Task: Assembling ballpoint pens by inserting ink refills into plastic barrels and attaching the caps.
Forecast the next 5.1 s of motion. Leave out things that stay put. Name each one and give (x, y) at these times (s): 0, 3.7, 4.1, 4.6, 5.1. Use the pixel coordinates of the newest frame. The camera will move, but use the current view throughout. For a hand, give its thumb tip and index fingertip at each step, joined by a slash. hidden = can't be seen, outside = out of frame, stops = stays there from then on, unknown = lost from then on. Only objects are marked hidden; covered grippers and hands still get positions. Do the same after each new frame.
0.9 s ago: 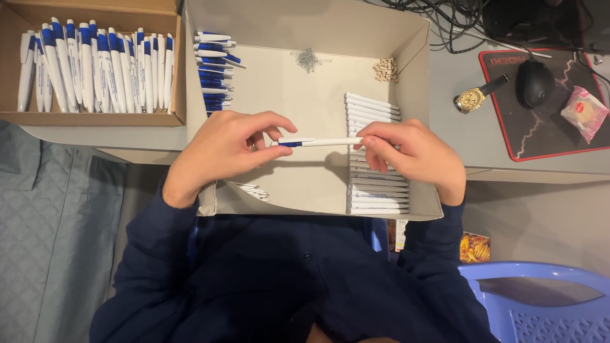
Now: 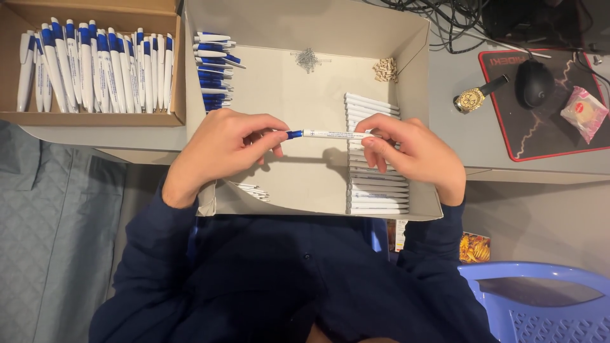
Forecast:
white pen barrel: (341, 135) (332, 141) (334, 136) (349, 122) (358, 126)
left hand: (278, 135)/(288, 141) (189, 30)/(183, 48) (237, 77)/(249, 63) (317, 116)/(301, 111) (322, 106)/(302, 110)
right hand: (370, 139)/(353, 139) (365, 142)/(353, 146) (366, 141)/(358, 142) (379, 128)/(364, 131) (407, 136)/(354, 116)

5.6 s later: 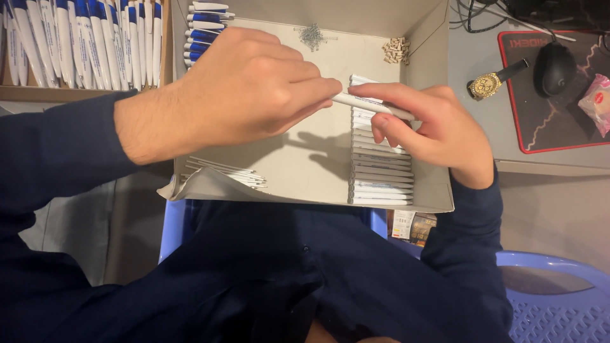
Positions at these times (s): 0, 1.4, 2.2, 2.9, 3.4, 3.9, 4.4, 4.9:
white pen barrel: (372, 106) (380, 74) (369, 50) (332, 10) (340, 16) (349, 54) (370, 79) (370, 76)
thin white ink refill: hidden (309, 70) (273, 102) (239, 158) (229, 165) (229, 165) hidden hidden
left hand: (331, 87)/(310, 93) (231, 65)/(240, 69) (219, 90)/(221, 93) (188, 123)/(201, 133) (181, 124)/(200, 132) (171, 140)/(189, 146) (185, 134)/(190, 146) (178, 137)/(193, 141)
right hand: (378, 115)/(355, 93) (367, 78)/(350, 71) (358, 55)/(352, 56) (329, 8)/(335, 19) (340, 24)/(340, 27) (343, 68)/(355, 68) (343, 72)/(350, 76) (339, 67)/(352, 70)

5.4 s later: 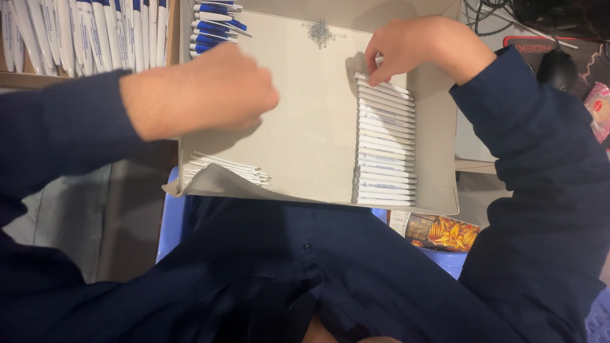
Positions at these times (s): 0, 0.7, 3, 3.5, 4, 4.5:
left hand: (244, 102)/(231, 107) (335, 62)/(344, 59) outside (156, 30)/(142, 18) (164, 37)/(159, 29) (118, 9)/outside
right hand: (371, 82)/(382, 83) (376, 125)/(360, 113) (377, 186)/(390, 182) (381, 197)/(389, 196) (376, 183)/(378, 184) (386, 172)/(367, 178)

